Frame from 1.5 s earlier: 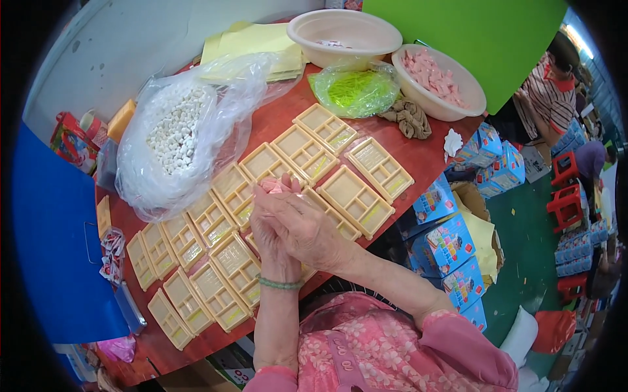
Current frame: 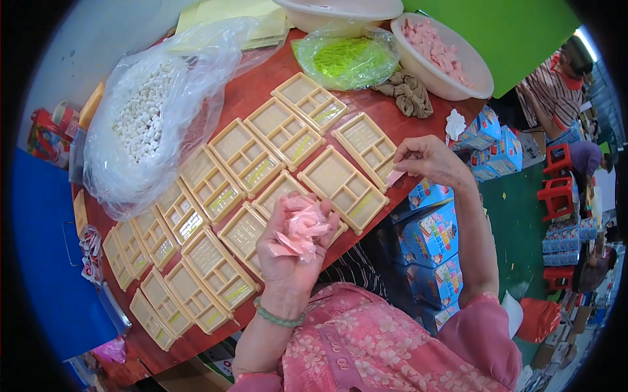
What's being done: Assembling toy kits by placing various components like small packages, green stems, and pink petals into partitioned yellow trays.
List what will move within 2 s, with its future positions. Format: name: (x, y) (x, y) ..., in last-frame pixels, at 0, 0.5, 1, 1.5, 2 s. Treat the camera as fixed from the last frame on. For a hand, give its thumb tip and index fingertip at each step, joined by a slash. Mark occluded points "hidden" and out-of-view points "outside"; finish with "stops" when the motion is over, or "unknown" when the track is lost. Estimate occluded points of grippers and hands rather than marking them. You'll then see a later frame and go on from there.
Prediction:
bunch of small pink packets: (302, 229) (322, 231) (318, 230) (283, 232) (296, 240)
small pink packet: (394, 177) (389, 169) (381, 168) stops
left hand: (272, 202)/(294, 196) (297, 204)/(322, 197) (292, 208)/(314, 198) (255, 213)/(274, 198) (270, 219)/(290, 206)
right hand: (396, 169)/(397, 166) (393, 159)/(395, 157) (344, 244)/(352, 228) (362, 214)/(362, 207) (371, 210)/(367, 205)

